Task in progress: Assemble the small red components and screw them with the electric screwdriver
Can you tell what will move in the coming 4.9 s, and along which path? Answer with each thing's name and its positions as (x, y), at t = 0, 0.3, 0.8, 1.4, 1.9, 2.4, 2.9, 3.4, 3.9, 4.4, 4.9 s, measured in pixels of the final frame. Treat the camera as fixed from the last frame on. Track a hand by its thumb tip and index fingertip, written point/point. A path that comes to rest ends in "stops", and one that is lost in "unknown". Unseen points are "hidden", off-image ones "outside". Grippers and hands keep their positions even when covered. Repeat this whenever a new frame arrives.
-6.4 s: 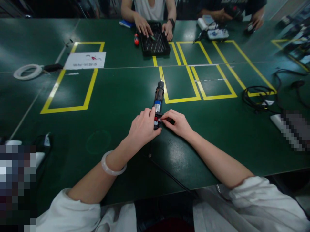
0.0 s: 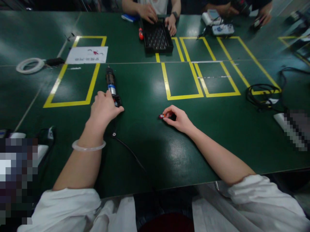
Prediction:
black electric screwdriver with blue label: (112, 86) (145, 93) (158, 98) (159, 98) (160, 98) (160, 97) (130, 90) (87, 86) stops
small red component with metal tab: (161, 117) (162, 116) (162, 118) (161, 116) (159, 116) (159, 115) (127, 107) (89, 101) (91, 100) (117, 96) (163, 118)
left hand: (125, 108)/(114, 96) (149, 117)/(144, 99) (159, 123)/(155, 104) (158, 122)/(156, 104) (159, 122)/(156, 104) (160, 117)/(154, 101) (133, 107)/(124, 95) (97, 100)/(84, 92) (98, 102)/(87, 99) (120, 99)/(117, 95) (162, 116)/(164, 106)

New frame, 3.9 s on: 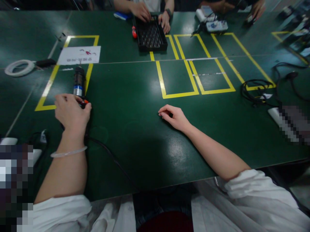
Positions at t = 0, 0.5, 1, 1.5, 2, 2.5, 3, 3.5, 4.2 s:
black electric screwdriver with blue label: (79, 86) (79, 86) (79, 86) (79, 86) (79, 86) (79, 86) (79, 86) (79, 86) (87, 87)
small red component with metal tab: (84, 102) (110, 96) (159, 117) stops
left hand: (92, 103)/(80, 101) (114, 99)/(111, 96) (157, 115)/(159, 105) (158, 114)/(157, 118) (159, 119)/(157, 116) (159, 120)/(156, 115) (156, 115)/(155, 112) (95, 99)/(73, 92) (105, 104)/(88, 97)
right hand: (162, 114)/(159, 115) (161, 114)/(159, 115) (157, 122)/(158, 119) (158, 120)/(159, 116) stops

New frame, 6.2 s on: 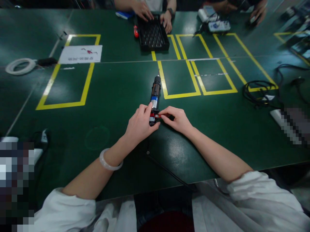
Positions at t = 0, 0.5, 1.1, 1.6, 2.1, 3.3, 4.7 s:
black electric screwdriver with blue label: (155, 99) (154, 98) (106, 85) (68, 87) stops
small red component with metal tab: (157, 116) (152, 116) (107, 101) (76, 99) (75, 98) (158, 120) (157, 119)
left hand: (157, 122)/(152, 104) (155, 117)/(149, 101) (114, 101)/(101, 90) (86, 98)/(69, 93) (86, 99)/(79, 94) (156, 115)/(160, 111) (159, 123)/(155, 118)
right hand: (161, 117)/(159, 117) (161, 120)/(158, 117) (161, 120)/(157, 117) (160, 120)/(158, 118) (160, 120)/(158, 119) (158, 125)/(158, 121) (158, 122)/(159, 118)

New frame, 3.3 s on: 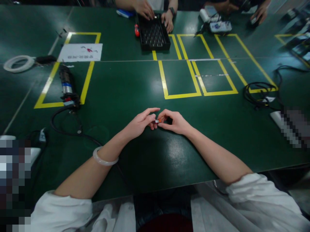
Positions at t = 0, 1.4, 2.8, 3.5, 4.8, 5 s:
black electric screwdriver with blue label: (67, 85) (67, 85) (67, 85) (67, 85) (144, 94) (153, 97)
small red component with metal tab: (158, 121) (157, 119) (158, 118) (158, 117) (159, 114) (160, 114)
left hand: (157, 116)/(160, 111) (159, 123)/(155, 118) (159, 123)/(156, 117) (112, 96)/(107, 87) (149, 116)/(143, 98) (157, 120)/(153, 102)
right hand: (158, 125)/(158, 122) (158, 122)/(159, 118) (160, 121)/(159, 117) (160, 120)/(160, 116) (161, 117)/(161, 112) (161, 117)/(162, 113)

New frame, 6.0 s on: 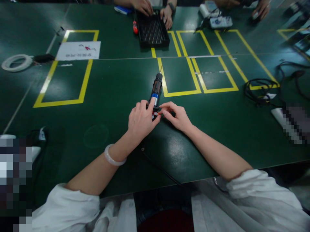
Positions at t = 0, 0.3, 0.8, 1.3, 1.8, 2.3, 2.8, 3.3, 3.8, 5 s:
black electric screwdriver with blue label: (155, 95) (149, 92) (94, 83) (71, 82) stops
small red component with metal tab: (157, 113) (148, 111) (95, 99) (77, 99) (72, 95) (158, 118) (158, 116) stops
left hand: (159, 115)/(155, 99) (150, 112)/(146, 96) (102, 100)/(89, 89) (84, 100)/(69, 93) (78, 97)/(72, 94) (158, 116)/(159, 104) (155, 110)/(158, 111) (158, 113)/(157, 115) (160, 117)/(157, 115) (159, 120)/(157, 115)
right hand: (162, 113)/(159, 109) (162, 112)/(159, 109) (162, 114)/(159, 113) (161, 114)/(159, 115) (161, 114)/(159, 115) (158, 122)/(157, 115) (159, 120)/(160, 116) (159, 118)/(160, 114) stops

